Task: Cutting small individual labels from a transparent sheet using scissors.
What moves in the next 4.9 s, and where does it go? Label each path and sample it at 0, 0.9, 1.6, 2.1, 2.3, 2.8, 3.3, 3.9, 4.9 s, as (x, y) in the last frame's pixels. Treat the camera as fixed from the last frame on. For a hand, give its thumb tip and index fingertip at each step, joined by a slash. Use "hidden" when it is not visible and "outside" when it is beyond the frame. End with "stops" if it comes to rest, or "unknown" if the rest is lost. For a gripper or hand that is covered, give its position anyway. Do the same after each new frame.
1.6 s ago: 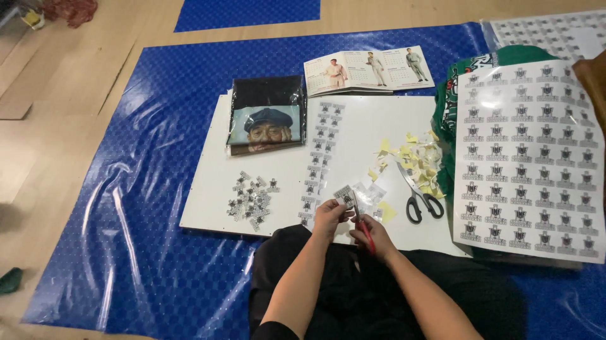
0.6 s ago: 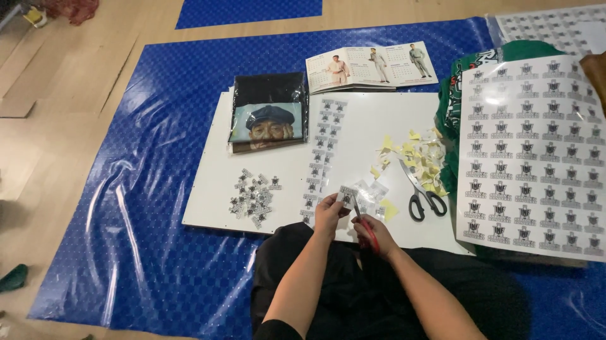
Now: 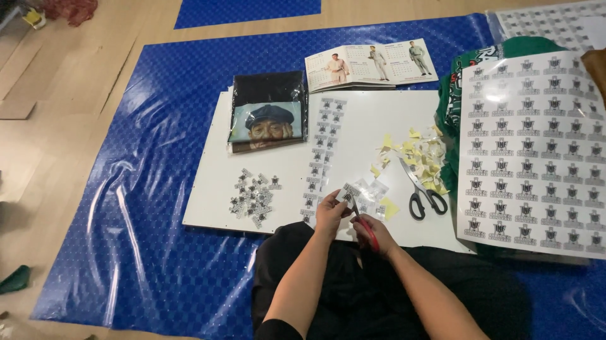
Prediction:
left hand: (344, 203)/(340, 191) (346, 204)/(343, 196) (346, 202)/(342, 198) (347, 201)/(341, 198) (347, 201)/(341, 198) (347, 201)/(342, 198) (352, 204)/(344, 198) stops

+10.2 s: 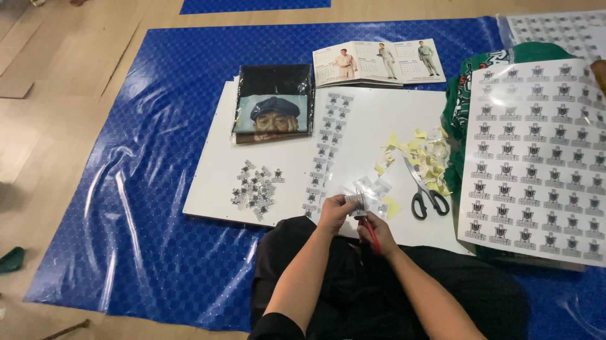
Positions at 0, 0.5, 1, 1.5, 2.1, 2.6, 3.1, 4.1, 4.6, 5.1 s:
small transparent printed label: (356, 205) (356, 205) (359, 207) (360, 207) (360, 208) (362, 209) (363, 208) (365, 211) stops

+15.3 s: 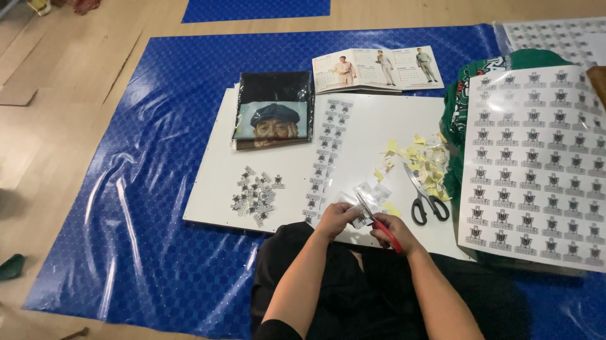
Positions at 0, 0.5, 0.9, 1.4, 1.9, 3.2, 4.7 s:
small transparent printed label: (359, 218) (358, 218) (355, 218) (353, 218) (351, 220) (351, 220) (371, 222)

